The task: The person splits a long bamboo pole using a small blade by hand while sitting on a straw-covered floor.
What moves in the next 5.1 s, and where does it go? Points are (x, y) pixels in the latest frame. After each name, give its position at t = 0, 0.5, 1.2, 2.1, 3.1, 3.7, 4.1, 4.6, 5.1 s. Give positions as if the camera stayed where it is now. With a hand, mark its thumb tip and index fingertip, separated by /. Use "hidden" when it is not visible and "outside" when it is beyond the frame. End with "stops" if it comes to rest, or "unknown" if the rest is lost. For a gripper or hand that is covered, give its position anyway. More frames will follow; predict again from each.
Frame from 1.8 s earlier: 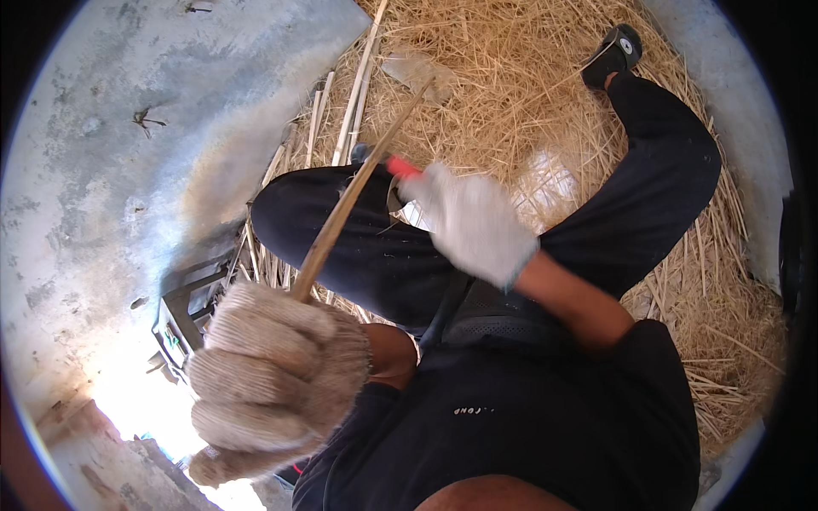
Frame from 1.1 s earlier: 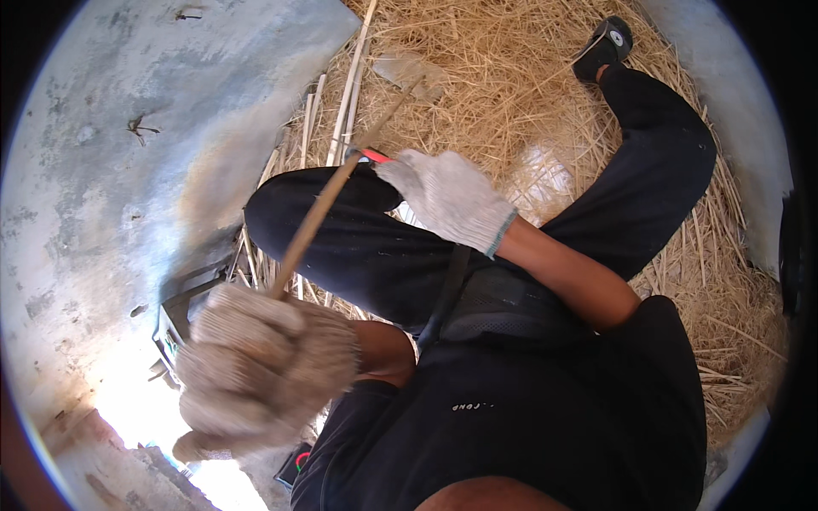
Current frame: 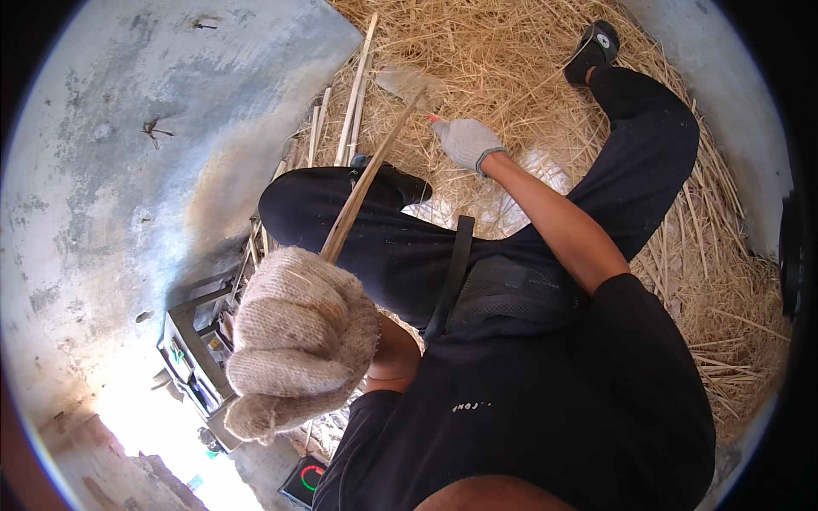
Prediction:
long thin bamboo strip: (368, 176) (343, 176) (342, 206) (356, 175) (371, 172) (365, 166) (381, 173) (352, 173) (352, 169)
red utility knife: (436, 120) (374, 187) (390, 126) (472, 136) (392, 190) (390, 205) (417, 144) (381, 179) (399, 165)
left hand: (232, 419)/(322, 371) (188, 403)/(264, 354) (162, 380)/(218, 306) (179, 382)/(256, 336) (275, 427)/(338, 364) (247, 428)/(318, 361) (250, 439)/(320, 369) (213, 414)/(288, 362) (199, 382)/(260, 330)
right hand: (432, 128)/(442, 133) (383, 201)/(401, 208) (392, 138)/(411, 141) (456, 136)/(467, 144) (406, 205)/(413, 213) (406, 220)/(418, 224) (420, 160)/(438, 173) (393, 192)/(411, 192) (404, 176)/(421, 188)

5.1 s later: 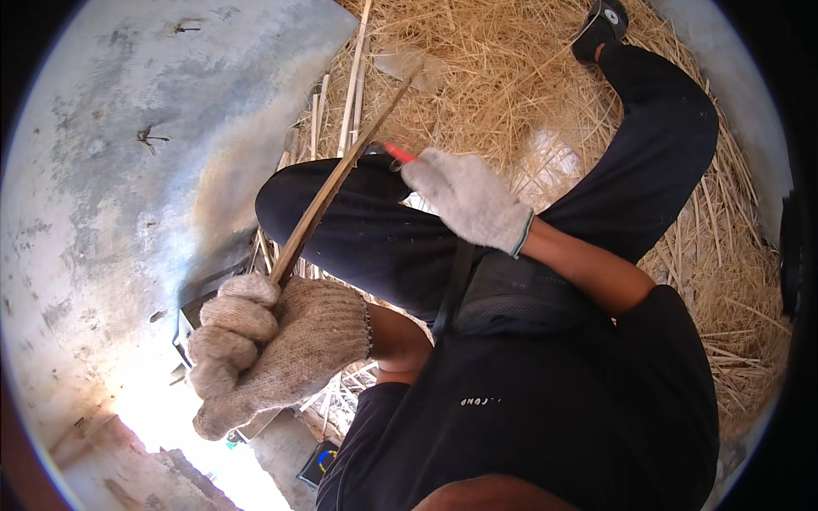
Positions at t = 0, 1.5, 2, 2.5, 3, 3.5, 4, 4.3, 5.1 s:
long thin bamboo strip: (339, 175) (323, 179) (332, 158) (314, 173) (324, 195) (344, 191) (351, 191) (371, 186) (389, 159)
red utility knife: (401, 155) (386, 120) (425, 72) (403, 105) (386, 116) (374, 175) (398, 121) (431, 136) (432, 141)
left hand: (198, 408)/(252, 355) (184, 399)/(244, 357) (177, 399)/(239, 357) (160, 376)/(224, 343) (194, 388)/(233, 336) (252, 413)/(306, 358) (238, 431)/(318, 373) (248, 450)/(340, 394) (243, 421)/(336, 378)
right hand: (406, 168)/(427, 178) (398, 129)/(415, 136) (433, 93)/(443, 99) (403, 93)/(420, 132) (390, 130)/(416, 140) (384, 187)/(409, 193) (414, 141)/(419, 149) (430, 156)/(457, 167) (439, 155)/(466, 173)

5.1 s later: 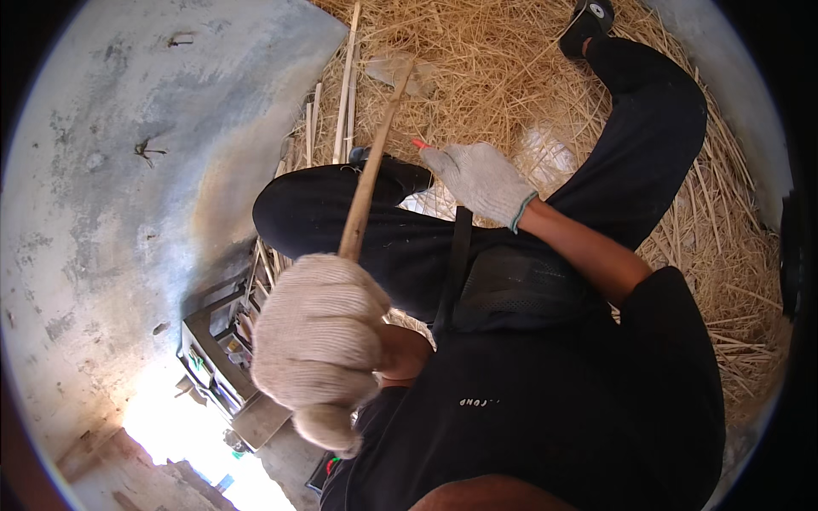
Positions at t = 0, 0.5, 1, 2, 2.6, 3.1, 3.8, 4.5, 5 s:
long thin bamboo strip: (373, 162) (329, 175) (368, 162) (316, 188) (315, 204) (316, 222) (310, 195) (324, 196) (342, 186)
red utility knife: (421, 144) (376, 207) (459, 125) (384, 151) (354, 163) (407, 105) (382, 145) (374, 214) (406, 145)
left hand: (241, 418)/(331, 376) (237, 414)/(257, 323) (261, 407)/(285, 320) (244, 343)/(247, 312) (212, 325)/(240, 293) (221, 318)/(245, 305) (240, 316)/(264, 301) (278, 326)/(299, 307) (291, 325)/(312, 304)
right hand: (428, 157)/(456, 174) (394, 224)/(403, 219) (451, 139)/(448, 131) (397, 172)/(415, 184) (356, 175)/(387, 171) (416, 123)/(425, 133) (400, 165)/(413, 179) (383, 228)/(408, 224) (413, 168)/(428, 171)

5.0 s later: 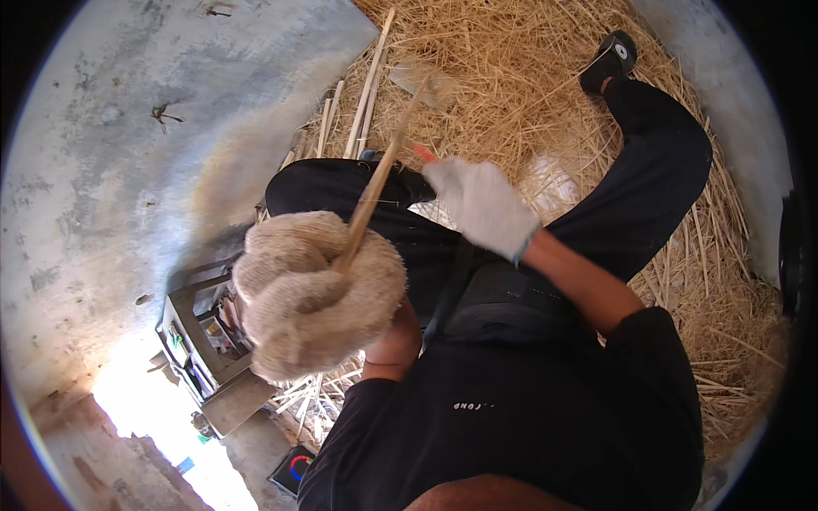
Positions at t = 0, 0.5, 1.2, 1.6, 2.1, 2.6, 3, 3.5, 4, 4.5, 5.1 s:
long thin bamboo strip: (378, 179) (393, 163) (369, 186) (371, 187) (381, 178) (357, 181) (374, 173) (331, 185) (352, 193) (350, 192) (352, 179)
red utility knife: (426, 155) (416, 182) (437, 124) (426, 157) (427, 148) (391, 179) (401, 174) (368, 152) (425, 125) (389, 164) (440, 107)
left hand: (312, 303)/(330, 287) (325, 315)/(337, 292) (263, 300)/(290, 284) (272, 326)/(289, 284) (294, 339)/(292, 283) (302, 290)/(281, 267) (291, 319)/(290, 288) (241, 287)/(264, 276) (287, 291)/(301, 283) (284, 302)/(293, 288) (260, 300)/(279, 288)
right hand: (430, 177)/(442, 183) (420, 198)/(437, 200) (444, 148)/(449, 155) (420, 180)/(433, 186) (424, 170)/(436, 180) (400, 196)/(420, 204) (415, 191)/(424, 203) (388, 159)/(412, 170) (432, 142)/(442, 159) (391, 180)/(417, 181) (443, 122)/(451, 142)

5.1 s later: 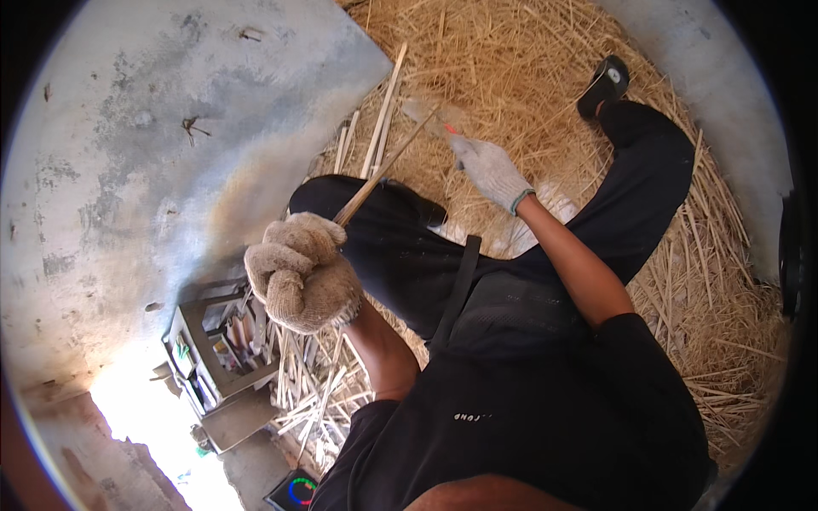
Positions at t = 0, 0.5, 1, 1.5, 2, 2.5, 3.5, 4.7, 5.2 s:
long thin bamboo strip: (377, 176) (370, 169) (368, 185) (368, 173) (359, 172) (367, 176) (387, 153) (398, 159) (378, 167)
red utility knife: (451, 130) (395, 170) (422, 139) (422, 141) (418, 145) (426, 139) (444, 116) (441, 142) (454, 135)
left hand: (287, 276)/(305, 268) (288, 295)/(310, 271) (222, 291)/(284, 280) (218, 299)/(277, 276) (201, 281)/(253, 272) (220, 303)/(270, 273) (235, 298)/(319, 263) (339, 307)/(374, 298) (314, 304)/(346, 293)
right hand: (454, 144)/(462, 164) (401, 185)/(422, 189) (419, 144)/(435, 165) (427, 151)/(437, 154) (421, 136)/(427, 169) (421, 155)/(433, 152) (453, 133)/(458, 130) (447, 157)/(460, 155) (451, 150)/(464, 158)

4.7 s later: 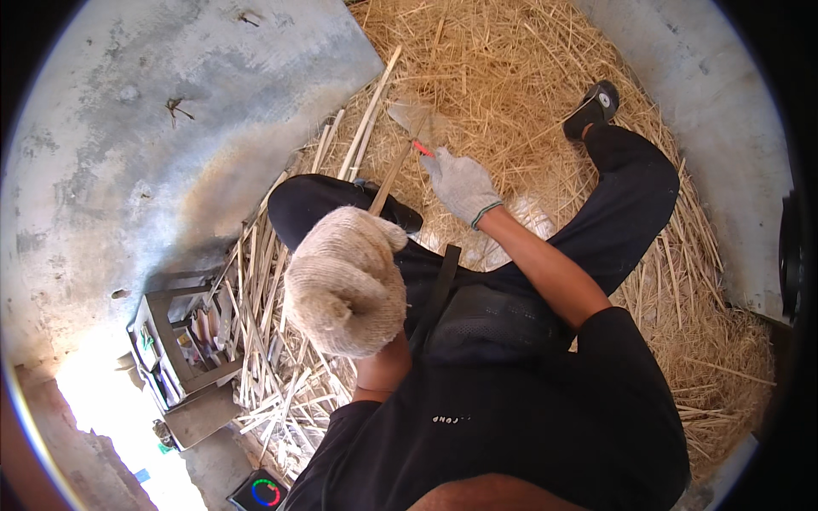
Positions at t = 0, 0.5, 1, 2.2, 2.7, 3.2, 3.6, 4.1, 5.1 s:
long thin bamboo strip: (396, 165) (375, 170) (357, 168) (361, 179) (385, 168) (378, 169) (386, 167) (379, 170) (352, 177)
red utility knife: (423, 149) (435, 143) (418, 139) (430, 130) (450, 146) (400, 198) (426, 163) (419, 149) (373, 207)
left hand: (326, 316)/(358, 307) (298, 312)/(329, 300) (221, 317)/(298, 299) (226, 301)/(303, 299) (339, 329)/(360, 298) (321, 325)/(332, 310) (335, 326)/(342, 307) (318, 324)/(333, 310) (257, 302)/(290, 295)
right hand: (427, 164)/(440, 164) (430, 157)/(442, 167) (421, 151)/(428, 149) (436, 152)/(436, 148) (450, 166)/(457, 162) (415, 215)/(423, 212) (433, 180)/(441, 176) (432, 165)/(444, 166) (382, 220)/(404, 219)

